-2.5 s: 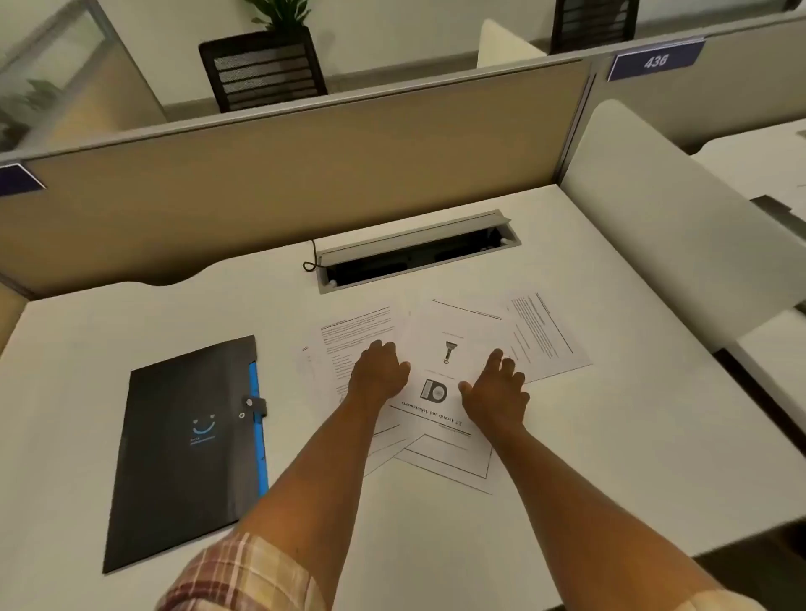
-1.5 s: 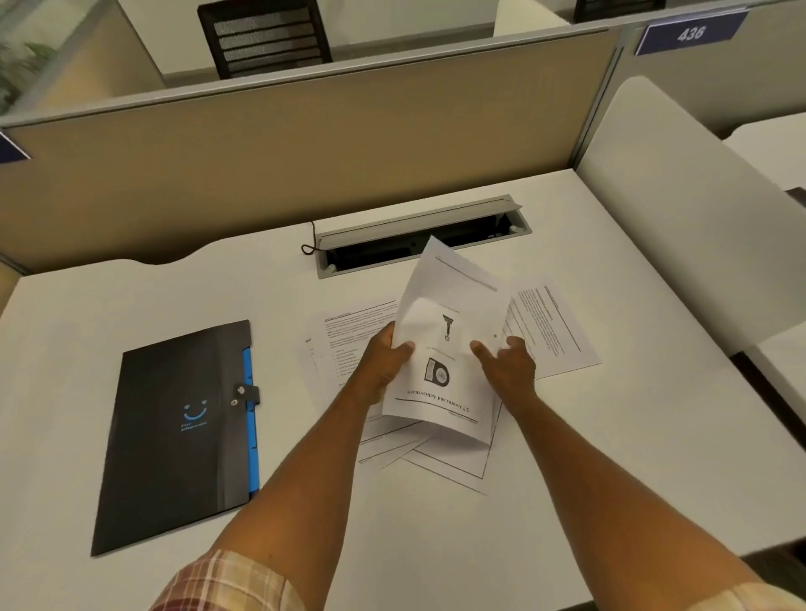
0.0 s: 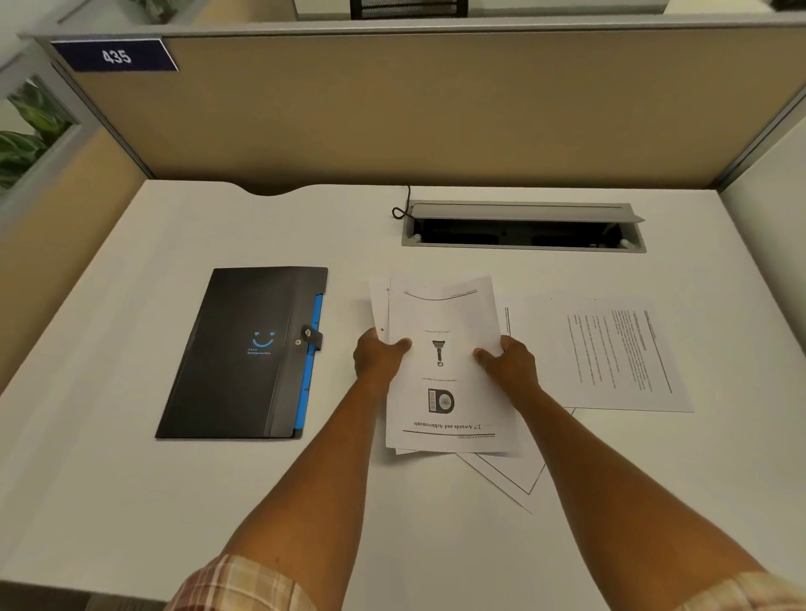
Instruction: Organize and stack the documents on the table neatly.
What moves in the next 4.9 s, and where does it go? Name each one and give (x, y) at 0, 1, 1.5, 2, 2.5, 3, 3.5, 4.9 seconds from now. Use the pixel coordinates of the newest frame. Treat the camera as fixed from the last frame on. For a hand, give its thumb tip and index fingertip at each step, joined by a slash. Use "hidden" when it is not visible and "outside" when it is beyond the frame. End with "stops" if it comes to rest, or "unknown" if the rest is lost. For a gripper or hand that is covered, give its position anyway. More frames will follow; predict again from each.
stack of printed papers: (441, 365) (400, 354) (483, 377) (583, 375) (590, 365) (588, 360) (602, 330) (599, 400)
left hand: (408, 339)/(393, 337) (372, 327)/(375, 320) (465, 327)/(471, 317) (547, 308)/(537, 298) (574, 333)/(549, 293) (578, 326)/(557, 301) (595, 300)/(585, 293) (496, 380)/(461, 350)
right hand: (477, 347)/(493, 348) (446, 338)/(440, 332) (521, 395)/(536, 383) (604, 406)/(624, 408) (598, 388)/(620, 397) (600, 388)/(616, 397) (624, 370)/(635, 380) (639, 426)/(653, 413)

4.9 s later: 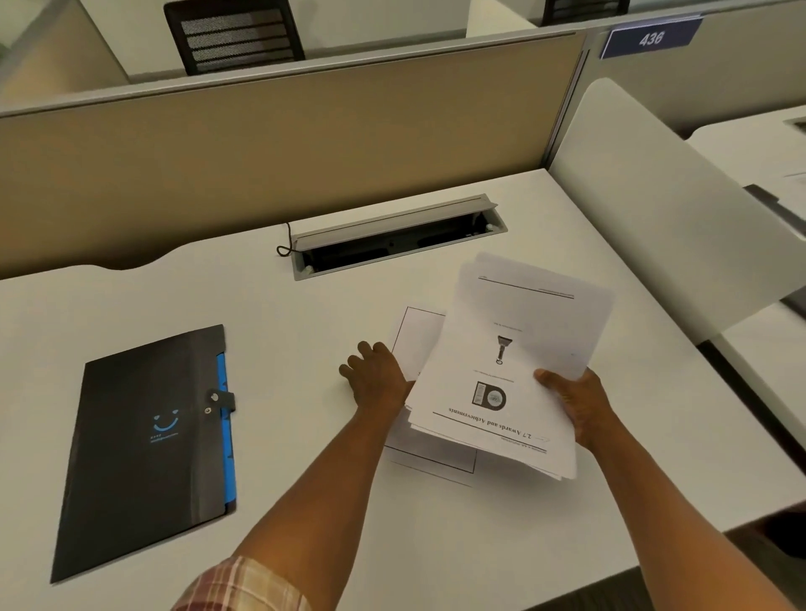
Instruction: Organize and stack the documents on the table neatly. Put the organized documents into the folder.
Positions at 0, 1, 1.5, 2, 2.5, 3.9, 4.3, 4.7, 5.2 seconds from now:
stack of printed papers: (501, 365) (486, 371) (463, 361) (409, 346) (388, 313) (375, 285) stops
bordered chapter title sheet: (426, 388) (401, 336) (340, 272) (390, 340) hidden hidden hidden hidden hidden
left hand: (415, 379)/(377, 362) (387, 346)/(372, 333) (335, 302)/(332, 288) (365, 357)/(355, 338) (350, 334)/(337, 311) (332, 307)/(318, 290) (346, 310)/(326, 290) (355, 303)/(326, 284) (331, 288)/(321, 278)
right hand: (537, 376)/(543, 361) (519, 378)/(523, 360) (493, 361)/(499, 346) (441, 344)/(437, 339) (428, 316)/(427, 305) (419, 303)/(422, 291) (418, 312)/(421, 302) (417, 310)/(427, 292) (420, 290)/(438, 270)

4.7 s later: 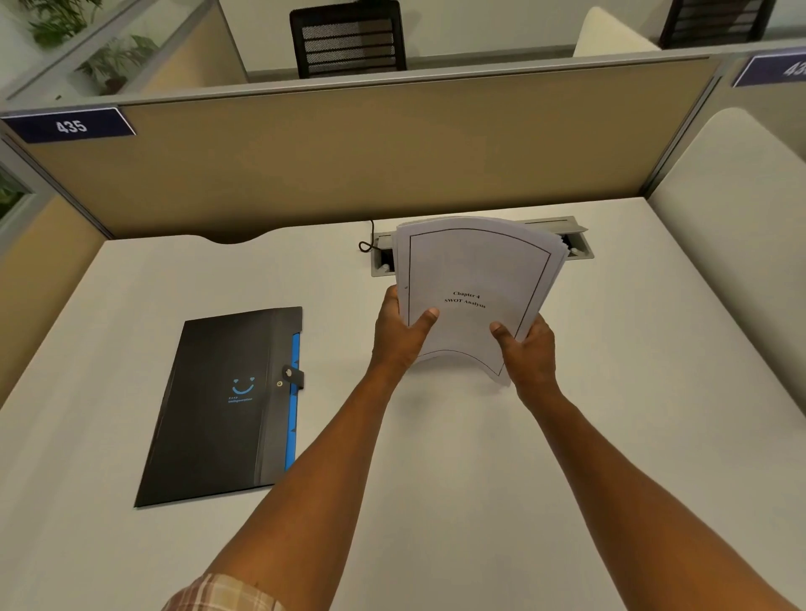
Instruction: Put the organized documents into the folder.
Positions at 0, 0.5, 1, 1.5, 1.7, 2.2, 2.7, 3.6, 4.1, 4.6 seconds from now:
stack of printed papers: (467, 297) (462, 298) (445, 284) (467, 279) (455, 285) (445, 302) (448, 305) (453, 300) (444, 307) (420, 338)
left hand: (436, 308)/(409, 285) (415, 290)/(406, 278) (400, 297)/(388, 288) (368, 281)/(363, 264) (387, 294)/(381, 275) (399, 336)/(381, 321) (397, 339)/(383, 325) (395, 321)/(374, 306) (400, 317)/(400, 324) (370, 326)/(367, 319)
right hand: (495, 325)/(507, 309) (502, 305)/(522, 288) (481, 348)/(488, 332) (532, 309)/(539, 289) (522, 304)/(531, 289) (498, 335)/(503, 333) (503, 337)/(506, 336) (510, 335)/(508, 342) (485, 358)/(484, 347) (501, 339)/(483, 335)

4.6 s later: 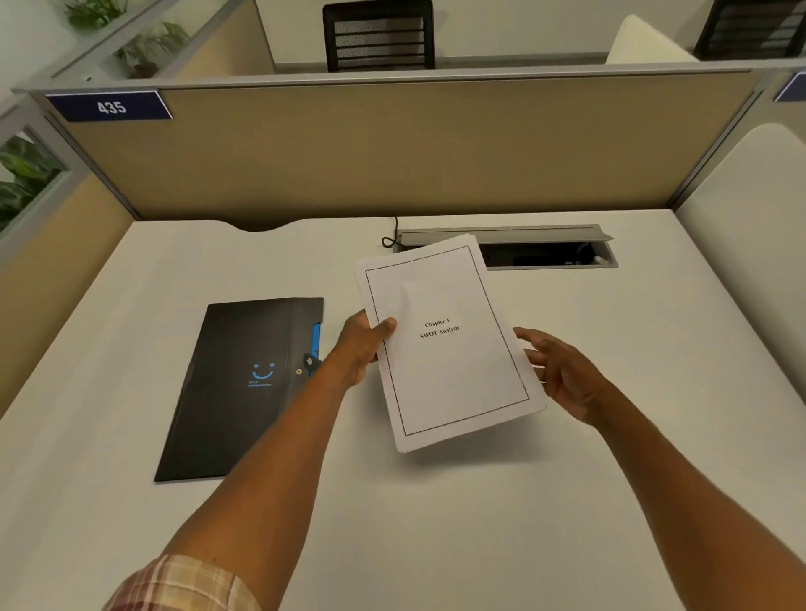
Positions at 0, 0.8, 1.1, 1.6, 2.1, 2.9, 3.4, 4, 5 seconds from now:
stack of printed papers: (442, 335) (391, 340) (380, 341) (379, 344) (377, 339) (357, 336) (305, 342) (262, 351) hidden
black and blue smiley folder: (248, 380) (248, 380) (248, 380) (248, 382) (237, 379) (221, 374) (212, 373) (203, 371) (226, 368)
left hand: (393, 320)/(390, 313) (268, 343)/(262, 332) (311, 392)/(269, 358) (313, 400)/(266, 365) (284, 380)/(286, 353) (255, 374)/(249, 336) (242, 361)/(235, 322) (244, 358)/(234, 320) (280, 375)/(276, 342)
right hand: (526, 341)/(507, 336) (424, 342)/(422, 333) (414, 344)/(412, 334) (411, 347)/(411, 337) (410, 341)/(410, 332) (388, 336)/(390, 324) (333, 343)/(335, 329) (265, 349)/(279, 337) (313, 354)/(325, 342)

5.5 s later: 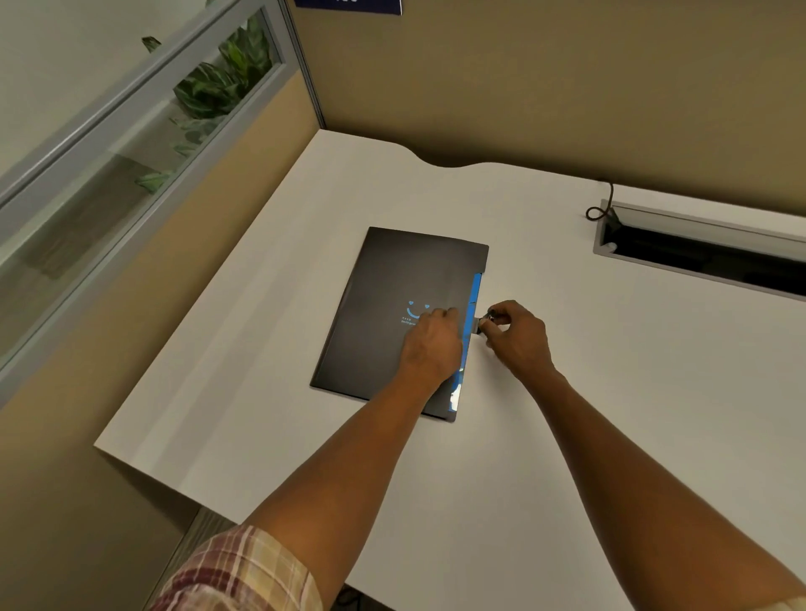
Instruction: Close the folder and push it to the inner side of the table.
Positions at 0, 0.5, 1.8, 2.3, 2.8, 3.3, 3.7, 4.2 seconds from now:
black and blue smiley folder: (405, 315) (406, 316) (403, 316) (407, 316) (410, 323) (452, 302) (483, 247) (500, 228)
left hand: (461, 338)/(453, 315) (442, 345)/(436, 310) (437, 345)/(441, 314) (367, 327)/(347, 303) (360, 318)/(349, 320) (392, 280)/(384, 286) (424, 225)/(418, 226) (447, 214)/(438, 212)
right hand: (483, 324)/(488, 317) (466, 341)/(454, 319) (453, 349)/(454, 322) (469, 340)/(478, 327) (467, 333)/(475, 340) (508, 305)/(516, 302) (545, 258)/(555, 256) (555, 245)/(570, 237)

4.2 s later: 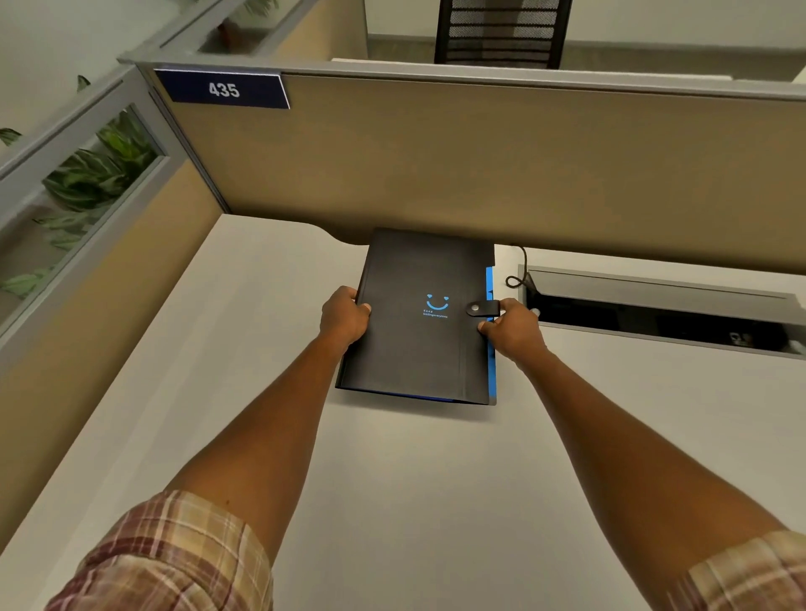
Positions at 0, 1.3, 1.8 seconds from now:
left hand: (366, 303)/(358, 300) (427, 341)/(415, 307) (430, 337)/(416, 303)
right hand: (480, 324)/(494, 312) (443, 346)/(464, 318) (445, 344)/(466, 316)

